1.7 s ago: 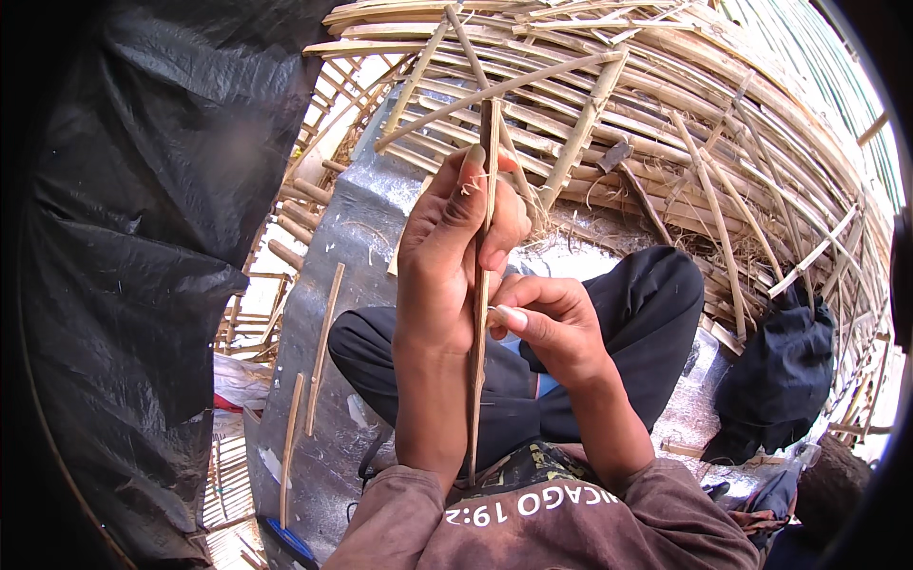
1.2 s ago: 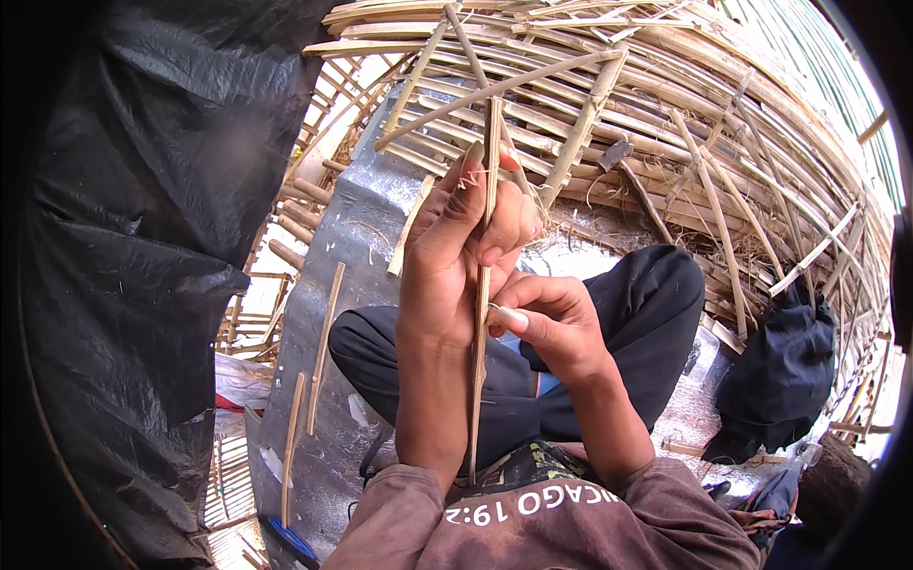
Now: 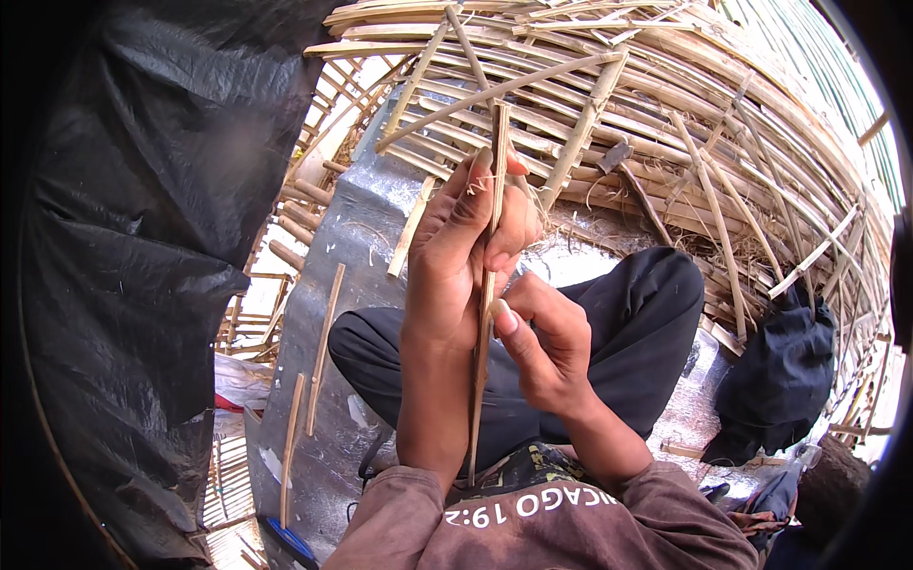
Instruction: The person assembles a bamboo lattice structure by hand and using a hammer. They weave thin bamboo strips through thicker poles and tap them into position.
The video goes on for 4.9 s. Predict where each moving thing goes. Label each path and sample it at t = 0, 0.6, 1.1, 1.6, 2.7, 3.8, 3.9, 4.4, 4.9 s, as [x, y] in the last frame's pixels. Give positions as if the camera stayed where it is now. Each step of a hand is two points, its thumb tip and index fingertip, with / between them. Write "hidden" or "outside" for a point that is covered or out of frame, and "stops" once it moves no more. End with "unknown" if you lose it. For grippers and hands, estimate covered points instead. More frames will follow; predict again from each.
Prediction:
flat bamboo strip: [486, 292] [462, 291] [458, 300] [461, 302] [465, 302] [476, 299] [465, 299] stops
left hand: [470, 169]/[521, 158] [425, 173]/[489, 154] [420, 177]/[484, 157] [421, 173]/[488, 159] [421, 178]/[501, 160] [449, 181]/[506, 167] [428, 183]/[495, 164] [429, 175]/[477, 160] [436, 177]/[487, 161]
right hand: [492, 318]/[497, 322] [480, 324]/[510, 320] [497, 345]/[492, 358] [498, 348]/[497, 342] [480, 340]/[499, 324] [479, 326]/[497, 325] [458, 329]/[487, 333] [454, 305]/[485, 328] [463, 305]/[493, 333]

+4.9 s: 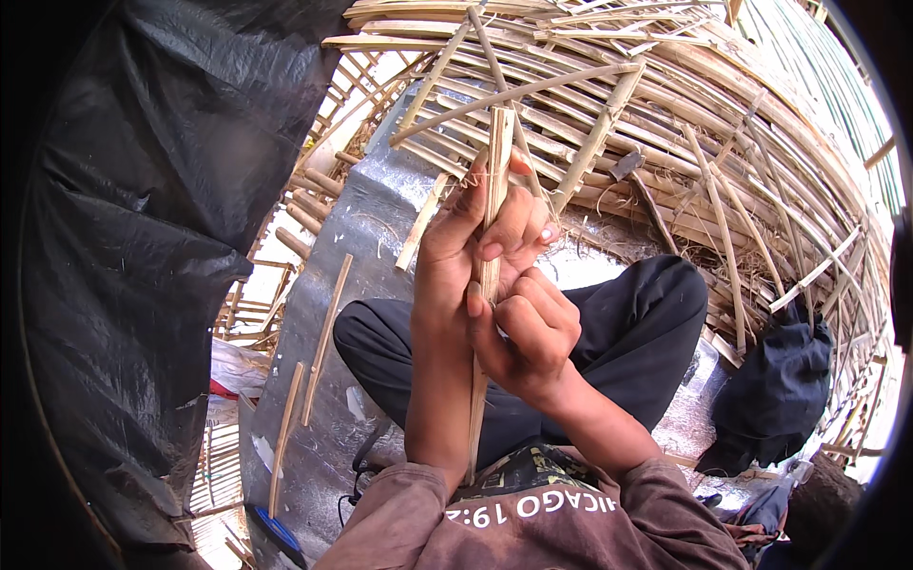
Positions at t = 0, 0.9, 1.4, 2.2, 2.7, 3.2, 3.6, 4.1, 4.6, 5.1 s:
flat bamboo strip: [488, 289] [497, 299] [490, 307] [384, 201] [423, 231] [801, 175] [808, 205] [798, 211] stops
curved bamboo strip: [725, 232] [725, 232] [725, 232] [725, 232] [725, 232] [725, 232] [725, 232] [718, 212] [722, 210] [740, 229]
left hand: [468, 167]/[517, 155] [495, 174]/[542, 162] [484, 169]/[534, 159] [317, 46]/[329, 49] [298, 134]/[316, 126] [318, 296]/[323, 289] [301, 319]/[302, 308] [311, 315]/[319, 308] [322, 318]/[322, 310] [359, 307]/[350, 300]
right hand: [480, 296]/[509, 326] [515, 304]/[512, 334] [551, 288]/[528, 332] [454, 365]/[446, 366] [513, 352]/[504, 356] [784, 246]/[794, 232] [770, 251]/[768, 262] [725, 281]/[735, 277] [703, 237]/[701, 238] [723, 248]/[718, 253]

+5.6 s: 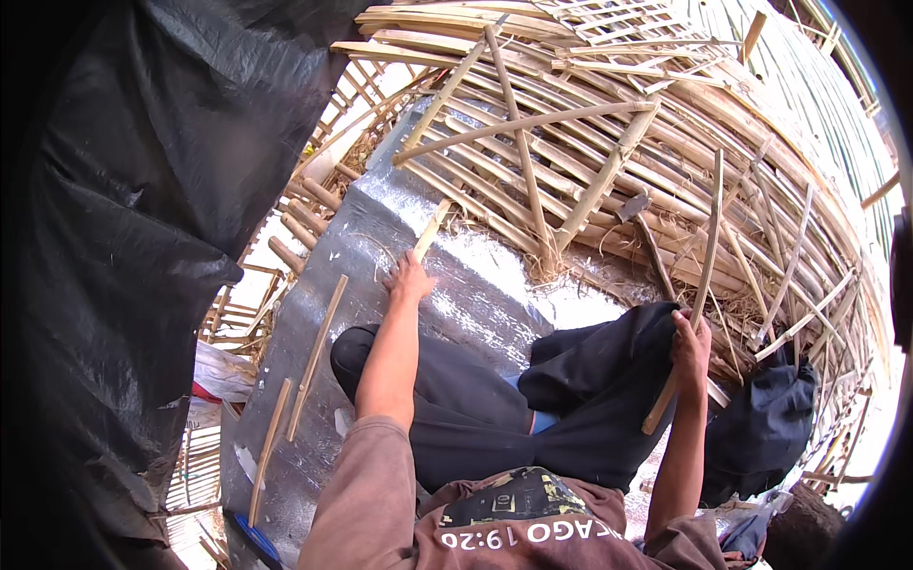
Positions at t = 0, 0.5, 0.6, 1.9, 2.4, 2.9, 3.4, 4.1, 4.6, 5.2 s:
curved bamboo strip: [702, 292] [704, 295] [704, 295] [708, 290] [713, 292] [712, 292] [717, 288] [706, 290] [608, 367] [544, 363]
cross-braced bamboo lattice panel: [519, 134] [519, 134] [519, 134] [519, 134] [519, 134] [519, 134] [524, 132] [497, 116] [466, 96] [471, 99]
clump of bamboo shavings: [545, 278] [545, 278] [545, 278] [546, 281] [540, 286] [524, 288] [506, 275] [478, 254] stops
left hand: [422, 274]/[409, 256] [407, 271]/[396, 257] [405, 268]/[394, 256] [546, 291]/[529, 256] [527, 288]/[526, 280] [504, 280]/[471, 260] [571, 253]/[553, 214] [519, 209]/[507, 181] [455, 167]/[440, 144] [459, 169]/[455, 145]
right hand: [677, 313]/[678, 316] [680, 309]/[679, 311] [679, 309]/[678, 312] [676, 309]/[675, 311] [678, 309]/[677, 310] [678, 310]/[676, 311] [678, 314]/[677, 315] [671, 311]/[669, 312] [598, 393]/[597, 361] [539, 390]/[542, 348]

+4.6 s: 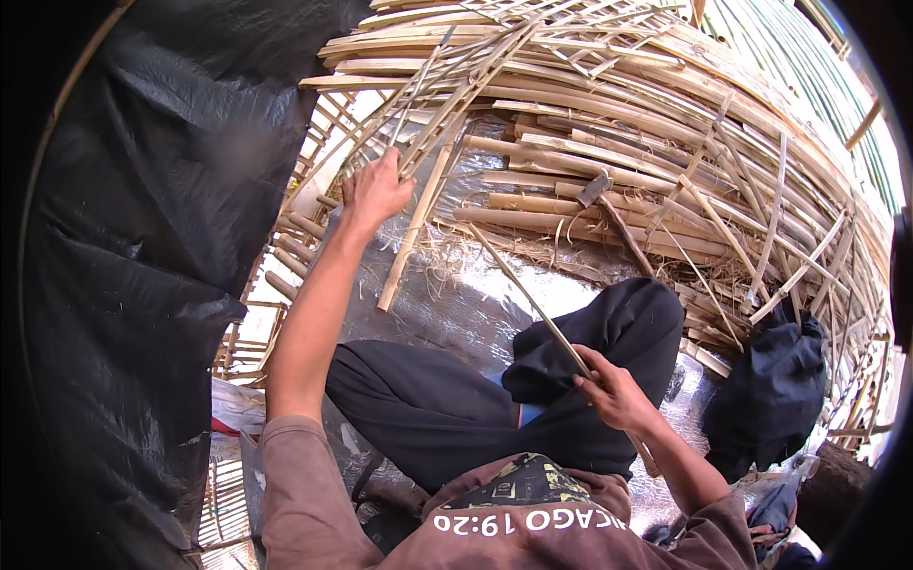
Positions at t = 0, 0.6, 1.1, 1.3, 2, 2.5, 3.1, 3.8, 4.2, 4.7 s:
curved bamboo strip: [568, 349] [506, 354] [518, 343] [507, 375] [574, 355] [578, 348] stops
cross-braced bamboo lattice panel: [418, 114] [422, 116] [432, 112] [435, 109] [394, 83] [347, 104] [325, 127] [332, 124] [326, 131] [309, 146]
left hand: [410, 182]/[395, 163] [413, 184]/[409, 162] [432, 179]/[420, 155] [434, 177]/[424, 155] [383, 120]/[361, 112] [264, 143]/[262, 151] [250, 210]/[251, 210] [255, 216]/[252, 218] [259, 224]/[254, 213] [262, 240]/[251, 223]
right hand: [574, 378]/[570, 347] [514, 381]/[513, 340] [533, 397]/[536, 352] [530, 427]/[528, 380] [575, 391]/[584, 352] [573, 378]/[583, 344] [569, 376]/[583, 341] stops

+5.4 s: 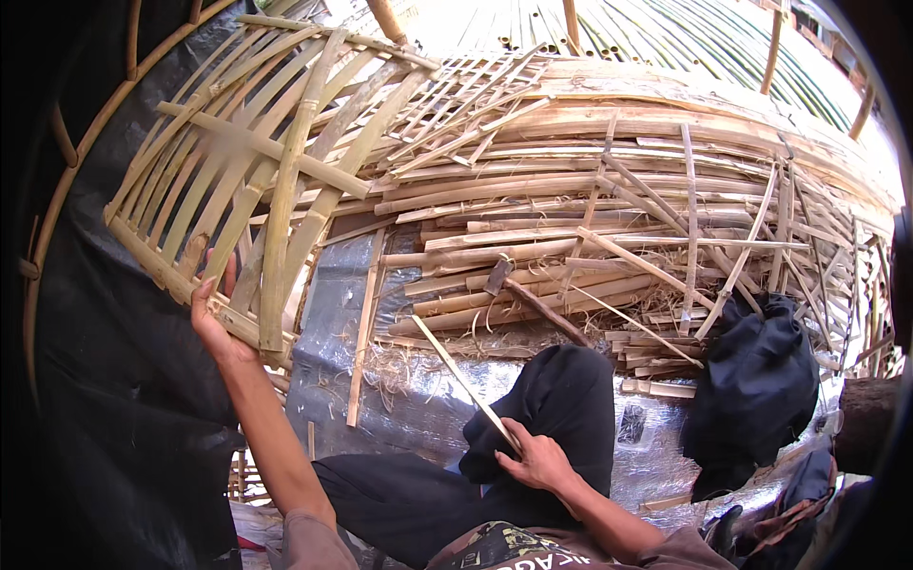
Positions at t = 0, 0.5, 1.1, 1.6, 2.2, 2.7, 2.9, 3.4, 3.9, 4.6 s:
curved bamboo strip: [492, 418] [501, 429] [492, 421] [524, 421] [484, 409] [581, 400] [582, 392] [582, 387] stops
cross-braced bamboo lattice panel: [264, 164] [540, 58] [648, 96] stops
clump of bamboo shavings: [395, 375] [395, 375] [395, 375] [395, 375] [393, 368] [428, 357] [434, 371] [202, 331] hidden hidden
left hand: [210, 281]/[210, 256] [497, 81]/[488, 78] [576, 256]/[579, 240] [413, 408]/[405, 397] [416, 396]/[389, 374] [432, 367]/[412, 342] [426, 366]/[427, 362] [247, 329]/[219, 330] [379, 361]/[360, 357] [360, 361]/[351, 358]
right hand: [500, 455]/[507, 420] [498, 451]/[505, 417] [500, 447]/[504, 418] [523, 457]/[528, 421] [475, 433]/[476, 398] [578, 447]/[589, 410] [580, 440]/[591, 406] [581, 432]/[592, 404] [583, 431]/[592, 402] [588, 428]/[596, 402]

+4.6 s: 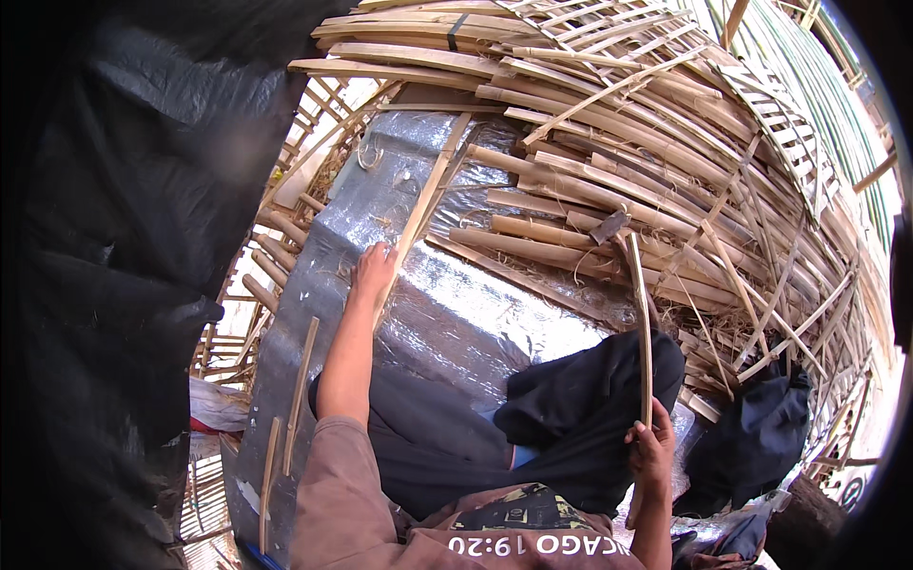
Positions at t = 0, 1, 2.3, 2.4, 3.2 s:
curved bamboo strip: [646, 373] [560, 242] [533, 268] stops
short flat bamboo strip: [298, 395] [285, 403] [533, 385] [536, 387] [512, 314]
left hand: [394, 254]/[383, 247] [277, 365]/[282, 365] [535, 400]/[524, 382] [538, 404]/[528, 384] [427, 400]/[425, 371]
right hand: [641, 424]/[650, 398] [550, 287]/[569, 250] [571, 347]/[560, 340] [575, 348]/[563, 345] [681, 557]/[694, 552]

